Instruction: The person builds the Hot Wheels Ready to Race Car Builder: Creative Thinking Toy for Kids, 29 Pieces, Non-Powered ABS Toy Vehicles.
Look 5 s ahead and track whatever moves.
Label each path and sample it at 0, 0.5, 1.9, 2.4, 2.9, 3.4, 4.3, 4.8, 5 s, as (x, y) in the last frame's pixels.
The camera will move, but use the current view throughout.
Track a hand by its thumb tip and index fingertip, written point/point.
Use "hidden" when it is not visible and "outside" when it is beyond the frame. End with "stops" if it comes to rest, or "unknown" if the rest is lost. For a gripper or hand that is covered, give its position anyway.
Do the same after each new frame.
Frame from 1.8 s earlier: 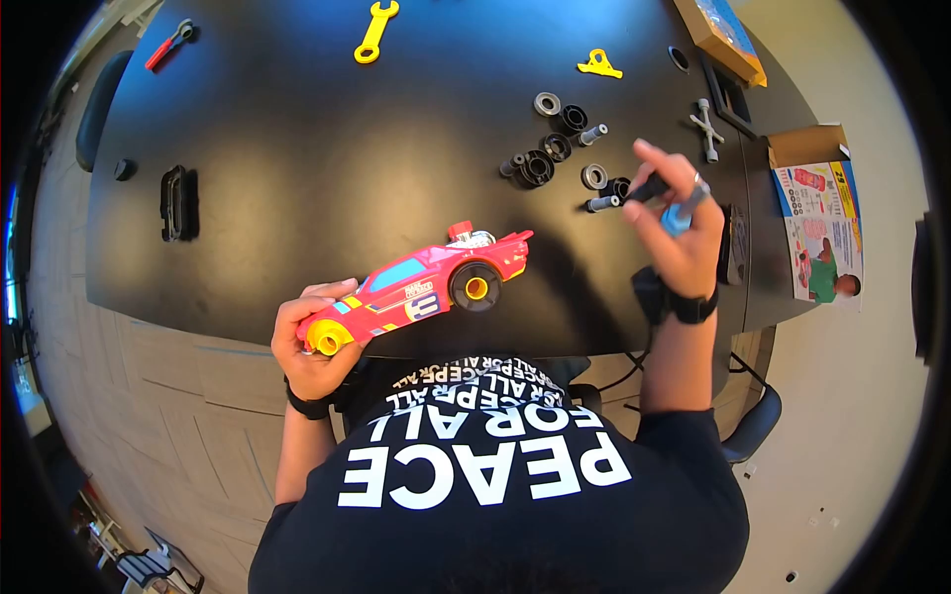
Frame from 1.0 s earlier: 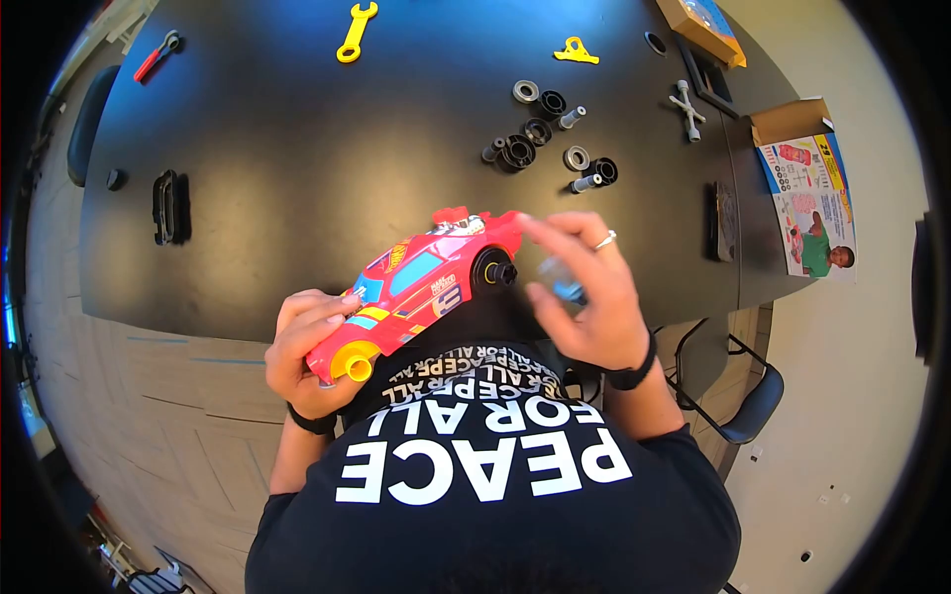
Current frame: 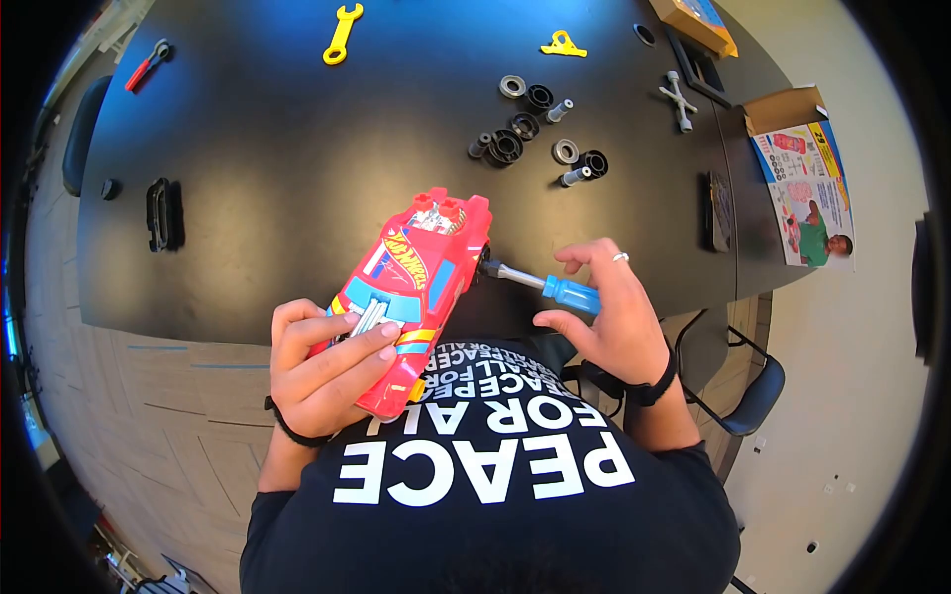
red toy car: (404, 294) (402, 292) (408, 291) (407, 292) (404, 285) (422, 275) (480, 254) (450, 259) (449, 256)
blue-handled screwdriver: (553, 288) (550, 286) (541, 292) (539, 295) (550, 291) (628, 180) (482, 323) (647, 213) (594, 219)
black bolt: (489, 267) (486, 267) (486, 268) (484, 269) (488, 264) (499, 266) (559, 254) (532, 249) (528, 250)
black wheel: (591, 163) (591, 163) (591, 163) (591, 163) (591, 163) (591, 163) (425, 318) (380, 301) (378, 302)
left hand: (399, 362)/(384, 348) (404, 371)/(383, 349) (397, 365)/(384, 352) (395, 362)/(385, 352) (386, 355)/(364, 339) (383, 326)/(338, 289) (438, 309)/(410, 267) (416, 299)/(377, 259) (413, 298)/(377, 255)
right hand: (551, 297)/(560, 257) (548, 293)/(562, 248) (549, 291)/(558, 243) (540, 301)/(548, 248) (552, 300)/(546, 268) (600, 184)/(616, 152) (448, 342)/(451, 310) (613, 196)/(613, 187) (572, 210)/(571, 174)

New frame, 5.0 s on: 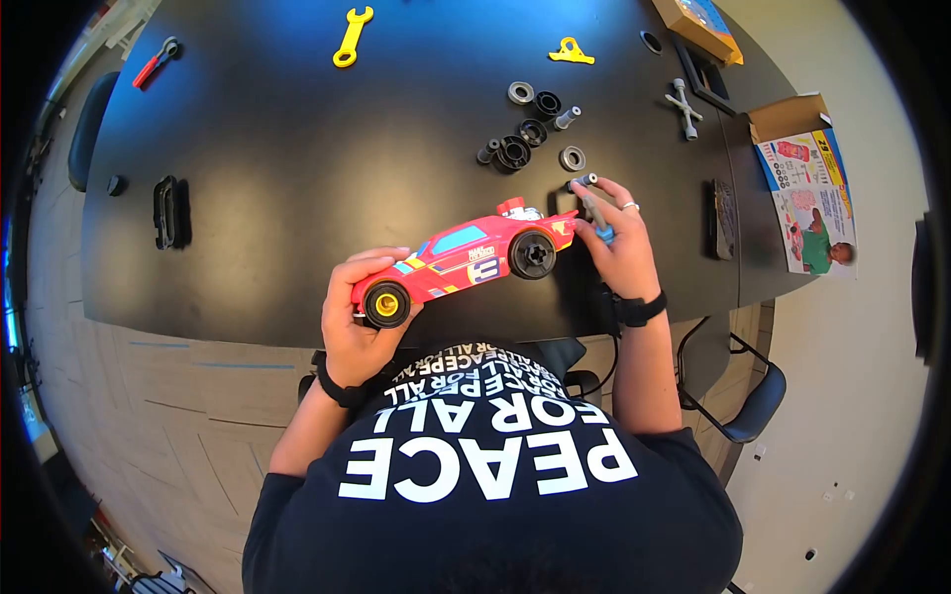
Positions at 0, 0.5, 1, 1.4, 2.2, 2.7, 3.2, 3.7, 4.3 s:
red toy car: (458, 260) (464, 261) (484, 260) (461, 256) (452, 255) (426, 258) stops
blue-handled screwdriver: (600, 226) (640, 241) (539, 315) (643, 174) (613, 170) (643, 192) (483, 304) (464, 333) (447, 345)
black bolt: (535, 255) (546, 251) (562, 249) (537, 246) (530, 243) stops
black wheel: (386, 304) (406, 311) (433, 314) (395, 310) stops
gray bolt: (582, 181) (587, 199) (454, 326) (614, 143) (599, 162) (605, 153) (402, 287) (408, 277) (401, 293)
gray ring hubcap: (572, 159) (572, 159) (572, 159) (572, 159) (585, 165) (599, 175) (423, 325) (382, 313) (380, 319)
left hand: (421, 301)/(386, 258) (426, 302)/(402, 262) (436, 306)/(428, 260) (417, 302)/(394, 264) (435, 356)/(390, 262) (392, 362)/(324, 298) (437, 353)/(398, 316) (385, 326)/(360, 261) (388, 335)/(360, 272)
right hand: (578, 217)/(578, 181) (588, 230)/(578, 193) (490, 341)/(456, 322) (602, 164)/(604, 156) (576, 175)/(598, 164) (609, 179)/(604, 177) (440, 333)/(433, 324) (412, 340)/(395, 303) (414, 331)/(388, 310)

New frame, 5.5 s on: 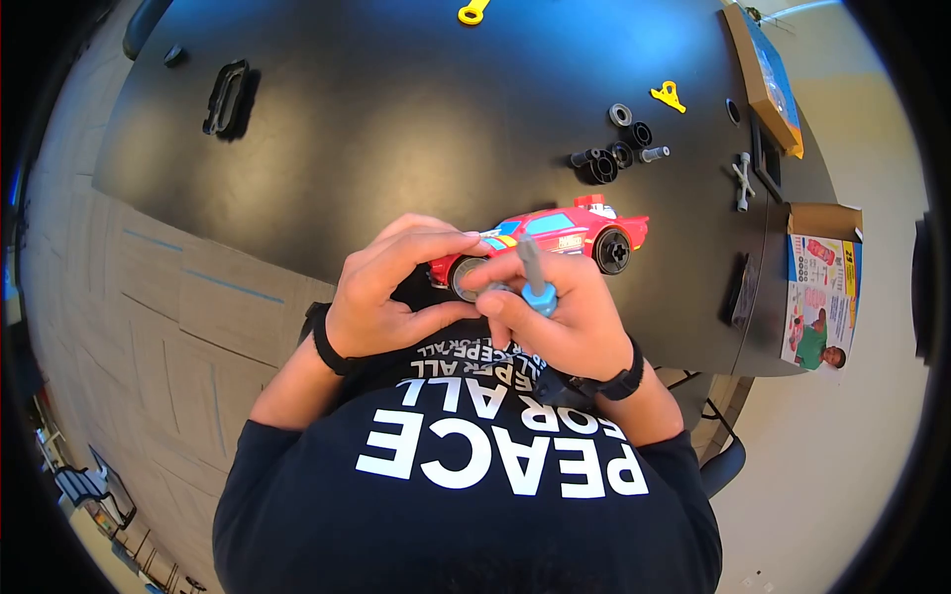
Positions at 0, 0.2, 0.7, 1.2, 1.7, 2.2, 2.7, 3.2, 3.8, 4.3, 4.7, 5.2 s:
red toy car: (545, 235) (545, 235) (545, 235) (545, 235) (545, 235) (545, 235) (545, 235) (545, 235) (574, 266) (567, 265) (483, 215) (437, 182)
blue-handled screwdriver: (538, 290) (547, 294) (563, 306) (541, 316) (532, 303) (539, 314) (537, 296) (707, 296) (673, 291) (657, 306) (586, 327) (620, 192)
black bolt: (615, 251) (615, 251) (615, 251) (615, 251) (615, 251) (615, 251) (615, 251) (615, 251) (634, 303) (609, 319) hidden hidden
gray bolt: (493, 294) (480, 281) (480, 281) (480, 281) (480, 281) (480, 281) (480, 281) (480, 281) (504, 328) (485, 307) hidden hidden
gray ring hubcap: (468, 278) (475, 278) (475, 278) (475, 278) (475, 278) (475, 278) (475, 278) (475, 278) (502, 323) hidden hidden hidden
left hand: (471, 303)/(474, 229) (479, 312)/(471, 221) (500, 292)/(512, 263) (492, 290)/(504, 262) (479, 289)/(503, 223) (490, 290)/(508, 214) (476, 281)/(499, 211) (497, 310)/(514, 219) (493, 306)/(544, 282) (487, 286)/(524, 283) (477, 245)/(471, 167) (427, 289)/(436, 177)
right hand: (483, 301)/(467, 278) (505, 306)/(509, 260) (589, 347)/(604, 300) (505, 348)/(538, 285) (482, 359)/(499, 276) (470, 359)/(517, 280) (477, 326)/(512, 251) (685, 285)/(715, 260) (666, 261)/(651, 254) (638, 287)/(649, 263) (562, 330)/(563, 300) (598, 195)/(630, 155)

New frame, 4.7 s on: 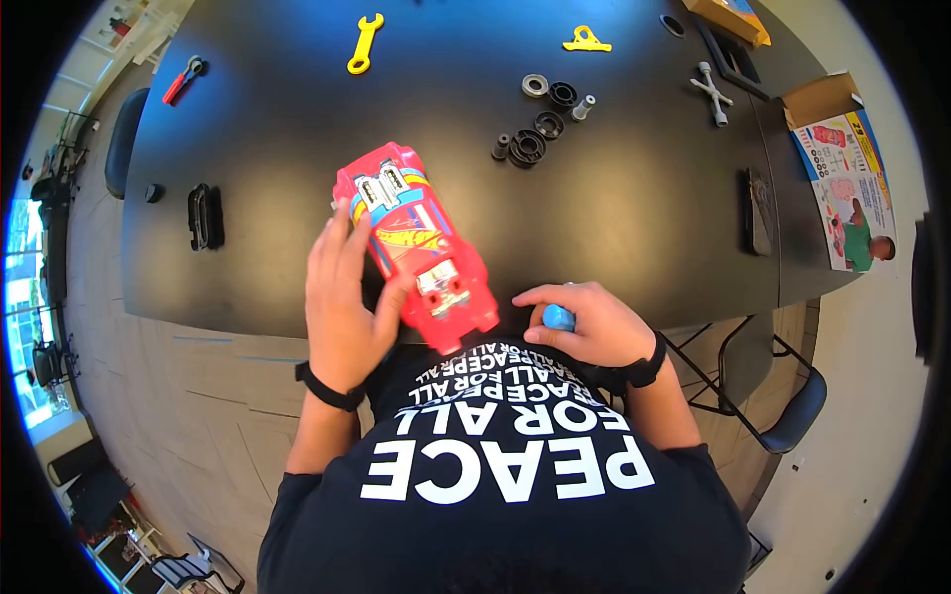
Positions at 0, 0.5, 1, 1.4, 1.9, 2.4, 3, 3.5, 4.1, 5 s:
red toy car: (413, 245) (366, 232) (342, 236) (382, 220) (378, 223) (377, 226) (383, 226) (384, 225) (364, 235) (351, 241)
blue-handled screwdriver: (557, 318) (550, 165) (562, 208) (469, 292) (451, 297) (520, 201) (558, 189) (569, 136) (572, 114) (422, 274)
large black wheel: (526, 148) (526, 148) (529, 200) (410, 284) (401, 288) (396, 288) (396, 285) (393, 284) (394, 284) (390, 291)
black bolt: (501, 147) (501, 147) (501, 147) (501, 147) (501, 147) (501, 147) (536, 174) stops
black ring hubcap: (548, 126) (548, 126) (548, 126) (548, 126) (548, 126) (548, 126) (548, 126) (548, 126) (533, 115) (392, 290)
left hand: (408, 275)/(372, 212) (389, 326)/(346, 233) (376, 328)/(313, 240) (407, 313)/(351, 222) (396, 320)/(351, 226) (382, 338)/(350, 234) (368, 325)/(356, 224) stops
right hand: (529, 328)/(526, 297) (529, 178)/(544, 123) (526, 219)/(522, 173) (428, 313)/(408, 240) (423, 313)/(394, 248) (505, 201)/(498, 152) (532, 185)/(535, 169) (543, 144)/(558, 116) (541, 113)/(532, 92) (410, 277)/(375, 259)

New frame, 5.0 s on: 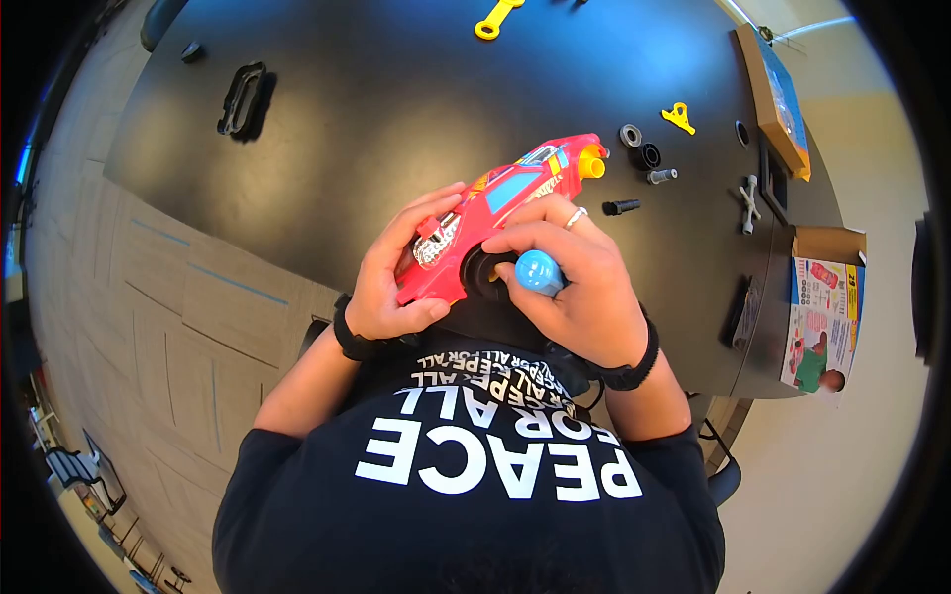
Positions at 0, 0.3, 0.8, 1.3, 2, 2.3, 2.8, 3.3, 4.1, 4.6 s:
red toy car: (493, 212) (494, 209) (498, 206) (501, 212) (488, 208) (486, 207) (504, 217) (511, 220) stops
blue-handled screwdriver: (538, 273) (531, 274) (535, 293) (632, 227) (560, 279) (637, 295) (596, 319) (580, 320) (564, 324) (563, 324)
large black wheel: (481, 273) (479, 270) (484, 269) (473, 266) (489, 275) (494, 273) (515, 282) hidden hidden hidden
black bolt: (620, 206) (620, 206) (620, 206) (620, 215) (504, 280) (504, 277) (523, 291) (538, 290) stops
left hand: (448, 306)/(455, 190) (447, 305)/(455, 187) (485, 298)/(446, 188) (479, 282)/(441, 197) (476, 276)/(433, 212) (469, 271)/(433, 215) (478, 282)/(473, 237) (482, 281)/(506, 248) (481, 283)/(506, 249) unknown
right hand: (515, 269)/(500, 240) (502, 267)/(490, 238) (479, 294)/(482, 242) (612, 225)/(630, 207) (513, 282)/(523, 269) (648, 283)/(635, 274) (598, 337)/(615, 308) (582, 328)/(596, 295) (568, 338)/(573, 298) (572, 325)/(573, 292)

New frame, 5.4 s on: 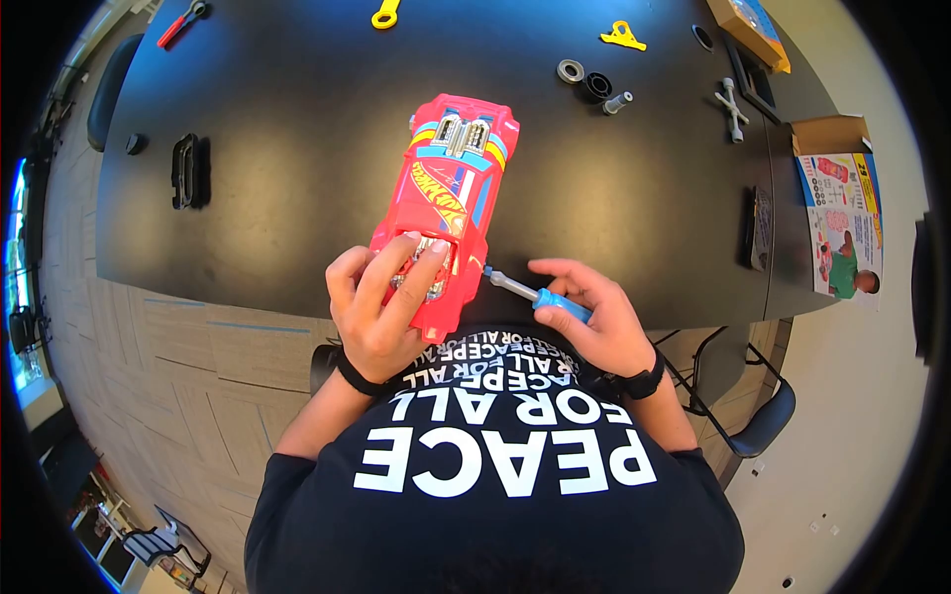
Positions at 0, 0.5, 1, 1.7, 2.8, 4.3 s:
red toy car: (447, 205) (457, 215) (454, 236) (448, 239) (452, 242) (436, 228)
blue-handled screwdriver: (542, 298) (626, 260) (623, 89) (594, 91) (625, 277) (626, 159)
large black wheel: hidden (443, 290) (405, 294) (402, 295) (400, 295) (375, 283)
black bolt: (486, 270) (446, 296) (405, 300) (402, 300) (399, 302) (373, 288)
black ring hubcap: hidden (445, 293) (405, 297) (402, 298) (399, 299) (375, 285)
black wheel: (596, 86) (596, 86) (596, 86) (590, 98) (563, 244) (536, 211)
gray ring hubcap: (571, 70) (571, 70) (571, 70) (571, 70) (571, 70) (589, 169)
left hand: (440, 277)/(441, 239) (423, 274)/(386, 215) (390, 287)/(353, 208) (385, 286)/(354, 211) (386, 293)/(353, 208) (360, 296)/(332, 228)
right hand: (545, 300)/(535, 267) (585, 257)/(602, 264) (600, 102)/(623, 65) (588, 105)/(592, 72) (568, 264)/(570, 219) (595, 159)/(589, 135)

